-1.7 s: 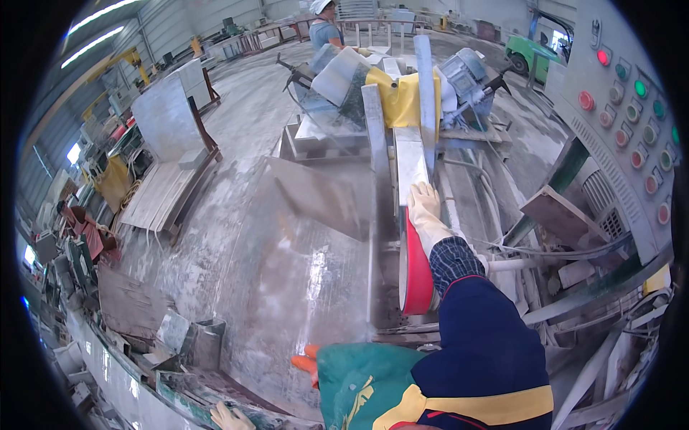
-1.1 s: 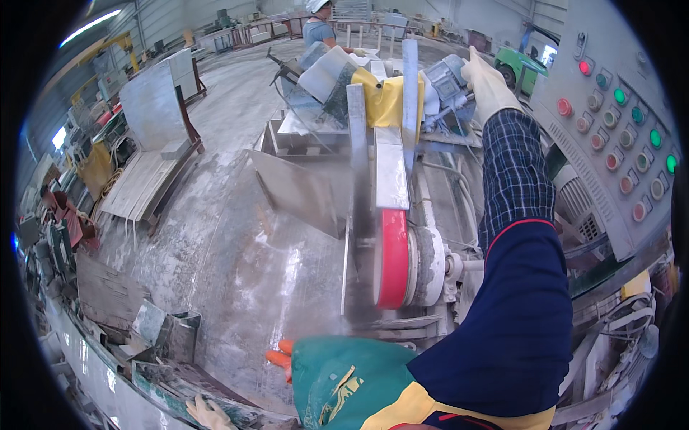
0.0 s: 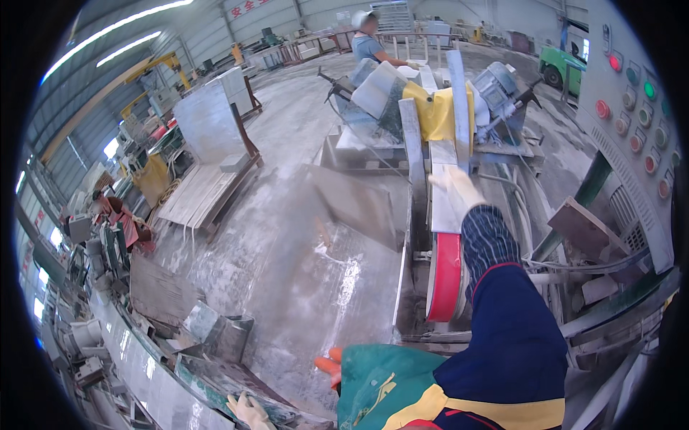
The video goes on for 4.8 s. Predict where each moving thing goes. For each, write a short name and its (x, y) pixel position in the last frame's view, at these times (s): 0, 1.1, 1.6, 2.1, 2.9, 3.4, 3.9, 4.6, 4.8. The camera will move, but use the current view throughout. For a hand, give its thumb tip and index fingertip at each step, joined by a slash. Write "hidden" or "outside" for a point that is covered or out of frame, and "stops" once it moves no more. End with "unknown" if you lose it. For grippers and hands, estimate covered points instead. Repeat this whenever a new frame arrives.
white marble tile: (445, 202) (446, 208) (446, 210) (446, 214) (235, 348) outside outside stops
left hand: (249, 401)/(244, 394) (249, 401)/(243, 397) (250, 402)/(242, 399) (251, 398)/(247, 393) (258, 358)/(250, 351) outside outside outside outside
right hand: (433, 179)/(441, 174) (434, 198)/(447, 184) (433, 210)/(448, 193) (435, 237)/(455, 212) (297, 345)/(254, 328) (287, 333)/(264, 323) (393, 229)/(387, 219) (399, 229)/(395, 218) (399, 228)/(394, 217)

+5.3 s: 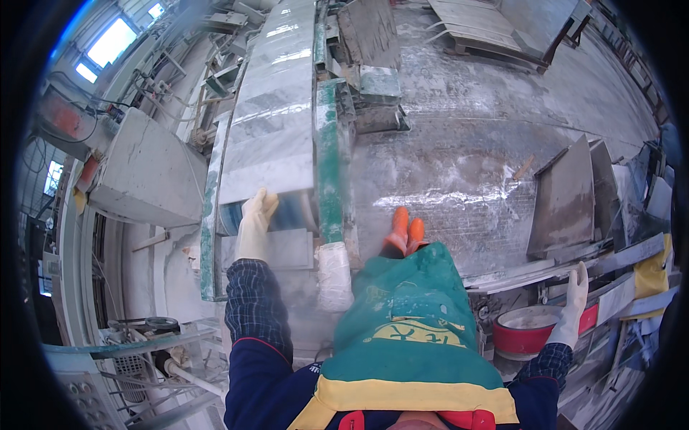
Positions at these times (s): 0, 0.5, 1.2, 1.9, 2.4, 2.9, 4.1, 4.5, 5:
white marble tile: (265, 178) (266, 178) (273, 144) stops
white marble tile: (615, 299) (615, 299) (609, 302) (596, 304) (588, 308) (585, 309) (582, 312) (585, 314) (589, 310)
left hand: (260, 188)/(265, 192) (257, 188)/(262, 189) (254, 197)/(254, 195) (351, 172)/(350, 158) (347, 172)/(346, 157) (340, 171)/(343, 156) (334, 176)/(338, 159) (343, 175)/(346, 159) (349, 171)/(351, 159)
right hand: (573, 272)/(580, 263) (575, 278)/(582, 268) (593, 290)/(601, 288) (587, 294)/(596, 300) (583, 295)/(593, 300) (580, 297)/(593, 300) (597, 293)/(606, 299) (568, 304)/(584, 310) (567, 304)/(587, 318)

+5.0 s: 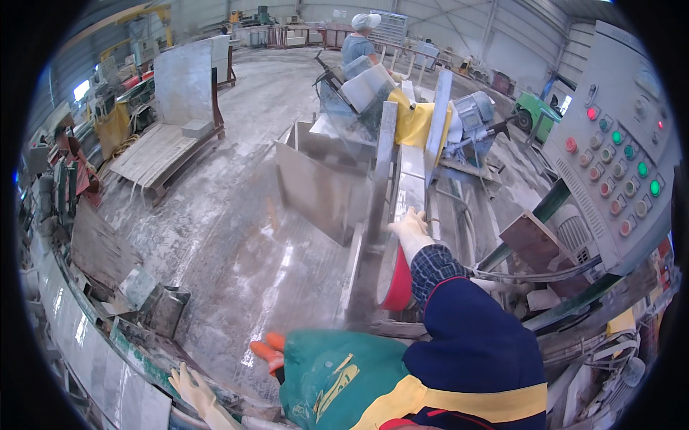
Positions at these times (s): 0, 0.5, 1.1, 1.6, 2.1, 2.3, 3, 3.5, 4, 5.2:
white marble tile: (409, 204) (309, 184) outside outside outside (169, 394) stops
white marble tile: (412, 160) (412, 160) (412, 160) (412, 160) (412, 160) (412, 160) (409, 188) (413, 187) (423, 173) (418, 184)
left hand: (190, 375)/(181, 366) (197, 329)/(193, 317) outside outside outside outside (196, 371)/(185, 362) (195, 373)/(188, 366) (187, 371)/(181, 364) (191, 379)/(188, 372)
right hand: (391, 229)/(414, 209) (326, 229)/(330, 195) (215, 376)/(178, 367) (290, 245)/(280, 231) (319, 245)/(313, 235) (331, 235)/(327, 221) (398, 199)/(403, 191) (400, 187)/(407, 187) (411, 179)/(416, 173) (404, 195)/(413, 192)

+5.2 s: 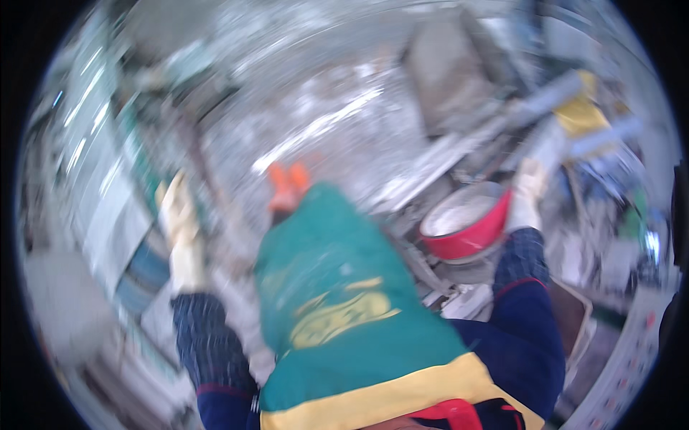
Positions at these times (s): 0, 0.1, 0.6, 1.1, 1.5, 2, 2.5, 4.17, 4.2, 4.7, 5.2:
white marble tile: (538, 161) (538, 162) (534, 173) (531, 175) (532, 175) (532, 177) (530, 178) (525, 174) (526, 174) (525, 182) (546, 127)
left hand: (183, 187)/(184, 177) (180, 187)/(180, 176) (180, 180)/(179, 173) (182, 181)/(180, 174) (184, 180)/(182, 173) (182, 178)/(182, 168) (178, 180)/(175, 167) (185, 185)/(183, 175) (185, 184)/(183, 175) (190, 182)/(187, 173) (193, 177)/(191, 168)
right hand: (525, 160)/(531, 164) (522, 161)/(530, 165) (513, 164)/(525, 163) (509, 166)/(522, 164) (506, 170)/(518, 168) (518, 172)/(529, 167) (517, 176)/(527, 170) (522, 159)/(532, 155) (521, 159)/(532, 155) (494, 188)/(521, 188) (527, 139)/(539, 130)

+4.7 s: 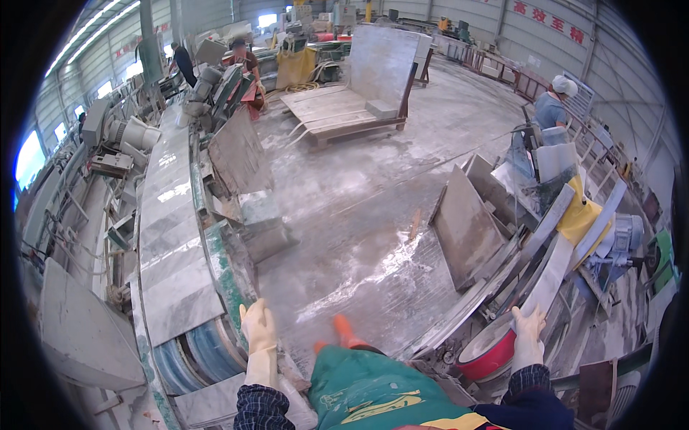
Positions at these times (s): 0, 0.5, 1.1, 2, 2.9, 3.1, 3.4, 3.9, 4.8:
white marble tile: (538, 298) (545, 246) (191, 330) (191, 334) (188, 330) (188, 330) (186, 329) (188, 332) (187, 322)
white marble tile: (560, 254) (560, 254) (560, 254) (560, 254) (555, 269) (555, 268) (554, 271) (553, 272) (545, 291)
left hand: (266, 310)/(264, 302) (271, 307)/(270, 299) (202, 330)/(209, 319) (191, 340)/(187, 339) (188, 336)/(186, 337) (188, 336)/(186, 337) (183, 333)/(185, 333) (182, 337)/(185, 335) (248, 309)/(240, 294)
right hand: (515, 313)/(538, 304) (533, 263)/(543, 251) (243, 340)/(212, 333) (523, 254)/(527, 245) (537, 289)/(542, 282) (536, 290)/(542, 283) (535, 292)/(542, 284) stops

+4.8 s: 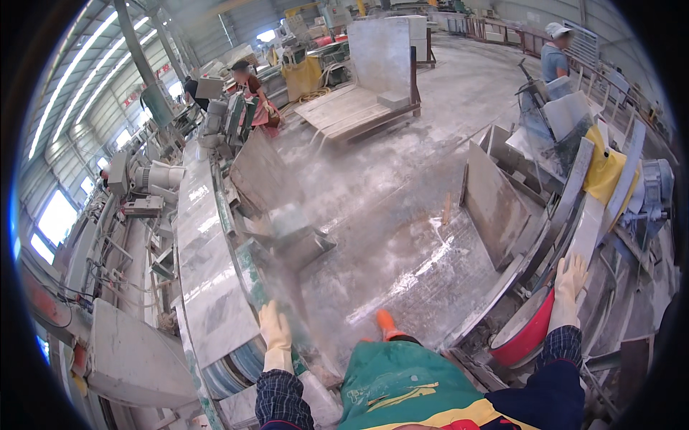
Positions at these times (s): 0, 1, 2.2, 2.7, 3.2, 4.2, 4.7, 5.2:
white marble tile: (577, 261) (571, 269) (566, 271) (566, 275) (560, 288) (432, 229) (233, 351) (233, 348)
left hand: (282, 315)/(273, 302) (281, 316)/(272, 303) (274, 320)/(267, 308) (281, 317)/(274, 305) (285, 317)/(277, 304) (311, 295)/(312, 284) (235, 361)/(228, 357) (235, 359)/(230, 355)
right hand: (563, 261)/(574, 253) (558, 273)/(569, 264) (574, 240)/(586, 234) (562, 264)/(578, 256) (552, 289)/(572, 281) (464, 249)/(474, 214) (272, 343)/(243, 328) (445, 230)/(446, 215)

